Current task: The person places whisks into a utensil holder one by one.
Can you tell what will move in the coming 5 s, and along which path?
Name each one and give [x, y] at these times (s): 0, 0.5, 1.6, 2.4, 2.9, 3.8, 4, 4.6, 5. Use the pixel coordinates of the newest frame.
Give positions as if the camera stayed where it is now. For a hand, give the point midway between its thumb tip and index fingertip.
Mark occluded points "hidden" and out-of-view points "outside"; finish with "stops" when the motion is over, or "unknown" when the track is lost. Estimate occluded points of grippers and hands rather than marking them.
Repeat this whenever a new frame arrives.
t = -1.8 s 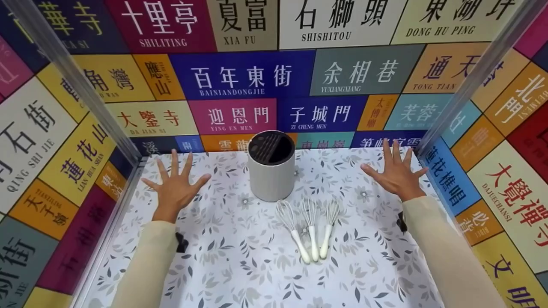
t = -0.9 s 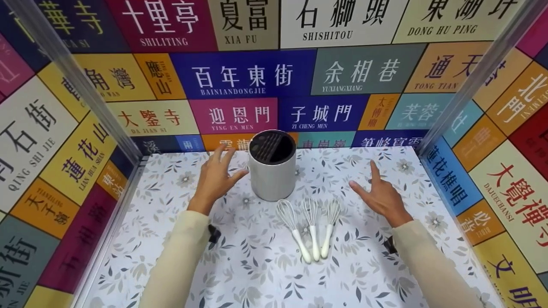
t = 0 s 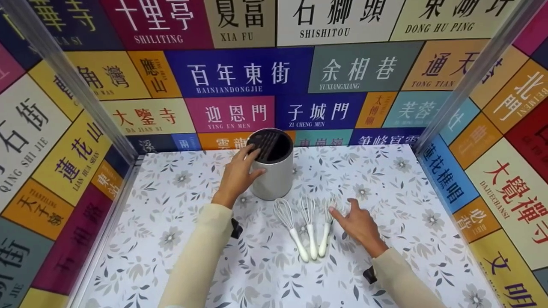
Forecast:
white-handled wire whisk: [327, 225] [327, 225] [327, 222] [327, 205] [322, 189] [308, 153] [304, 144] [294, 123] [290, 116]
right hand: [345, 199] [335, 213] [335, 212] [333, 194] [327, 181] [313, 146] [311, 137] [301, 117] [297, 110]

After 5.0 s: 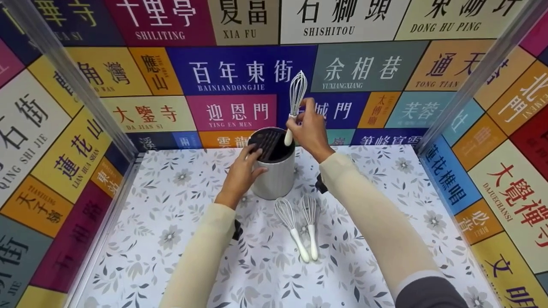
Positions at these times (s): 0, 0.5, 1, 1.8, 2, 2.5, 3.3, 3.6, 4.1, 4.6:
white-handled wire whisk: [293, 115] [289, 123] [288, 129] [288, 135] [287, 137] [287, 141] [284, 147] stops
right hand: [300, 109] [297, 116] [295, 122] [298, 118] [297, 117] [295, 123] [298, 125] [308, 119] [326, 143] [326, 186]

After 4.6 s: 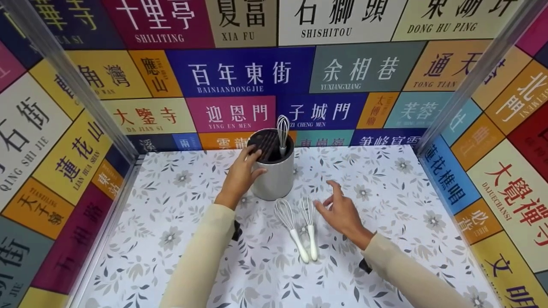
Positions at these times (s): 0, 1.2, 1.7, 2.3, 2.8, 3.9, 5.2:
white-handled wire whisk: [310, 227] [310, 227] [312, 226] [311, 212] [309, 197] [298, 141] [289, 137]
right hand: [325, 187] [315, 219] [317, 217] [317, 201] [314, 187] [305, 132] [296, 127]

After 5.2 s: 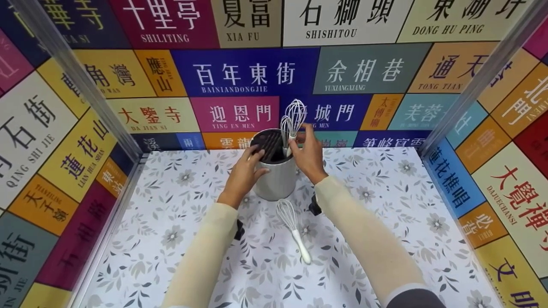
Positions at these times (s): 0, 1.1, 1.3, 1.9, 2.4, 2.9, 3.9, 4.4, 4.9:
white-handled wire whisk: [292, 138] [288, 149] stops
white-handled wire whisk: [295, 231] [295, 231] [295, 231] [295, 231] [295, 231] [295, 231] [297, 232] [294, 227] [294, 216]
right hand: [299, 128] [299, 134] [298, 135] [311, 141] [305, 186] [299, 218] [302, 229] [299, 222] [300, 211]

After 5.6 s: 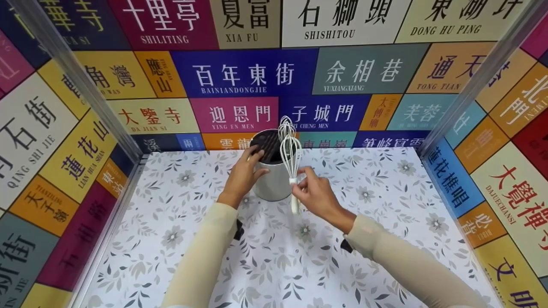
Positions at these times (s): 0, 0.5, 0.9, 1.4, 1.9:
white-handled wire whisk: [293, 181] [291, 141] [286, 131] [282, 143] [280, 149]
right hand: [299, 174] [299, 138] [293, 126] [289, 137] [288, 143]

